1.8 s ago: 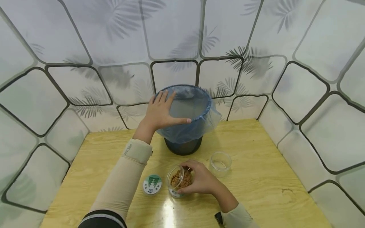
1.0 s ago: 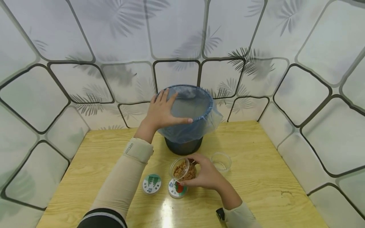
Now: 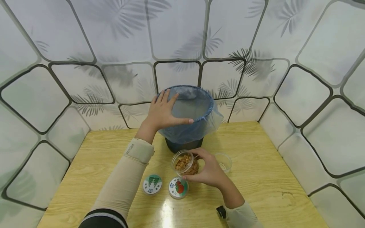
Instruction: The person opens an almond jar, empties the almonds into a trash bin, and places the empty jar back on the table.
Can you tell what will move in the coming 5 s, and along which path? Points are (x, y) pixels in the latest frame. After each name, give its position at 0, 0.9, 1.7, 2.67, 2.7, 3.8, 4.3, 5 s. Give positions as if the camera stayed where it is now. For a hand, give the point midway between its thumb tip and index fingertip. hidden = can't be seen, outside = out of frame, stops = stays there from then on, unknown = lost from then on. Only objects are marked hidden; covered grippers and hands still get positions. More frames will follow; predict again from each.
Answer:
clear plastic almond jar: (186, 163) (189, 158) (192, 155) (193, 149) (193, 149) (195, 144) (197, 142) (199, 138)
right hand: (184, 165) (188, 160) (192, 155) (193, 151) (193, 151) (195, 145) (197, 143) (200, 139)

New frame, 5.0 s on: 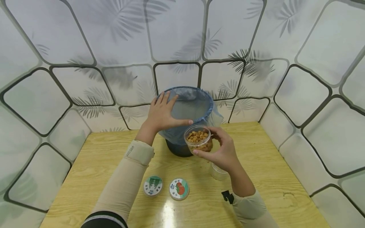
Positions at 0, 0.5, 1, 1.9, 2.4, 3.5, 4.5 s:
clear plastic almond jar: (199, 139) (201, 137) (203, 136) (209, 128) (214, 123) (217, 116) (219, 108)
right hand: (199, 140) (202, 137) (203, 136) (210, 128) (214, 123) (216, 116) (218, 108)

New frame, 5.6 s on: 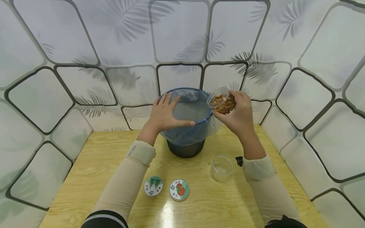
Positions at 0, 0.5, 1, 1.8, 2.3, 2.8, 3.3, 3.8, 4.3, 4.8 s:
clear plastic almond jar: (222, 102) (220, 101) (218, 100) (217, 99) (216, 98) stops
right hand: (220, 102) (219, 101) (217, 99) (216, 98) (215, 98) stops

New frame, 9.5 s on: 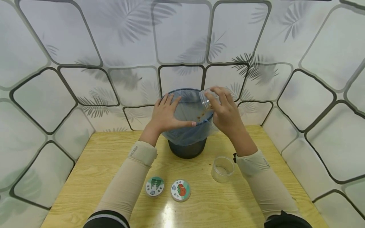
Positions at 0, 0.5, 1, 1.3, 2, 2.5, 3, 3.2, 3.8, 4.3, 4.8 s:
clear plastic almond jar: (211, 99) (210, 100) (210, 100) (212, 98) (213, 97) (215, 98) (218, 101) (218, 101) (224, 105) (227, 111) (229, 118)
right hand: (213, 97) (213, 98) (214, 99) (213, 98) (213, 97) (215, 97) (218, 98) (219, 99) (224, 102) (227, 107) (228, 118)

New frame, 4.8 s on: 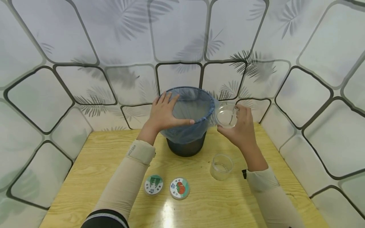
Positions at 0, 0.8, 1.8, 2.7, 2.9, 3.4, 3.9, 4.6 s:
clear plastic almond jar: (227, 116) (227, 131) (230, 138) (230, 142) (230, 143) (230, 145) stops
right hand: (226, 116) (226, 130) (231, 138) (230, 142) stops

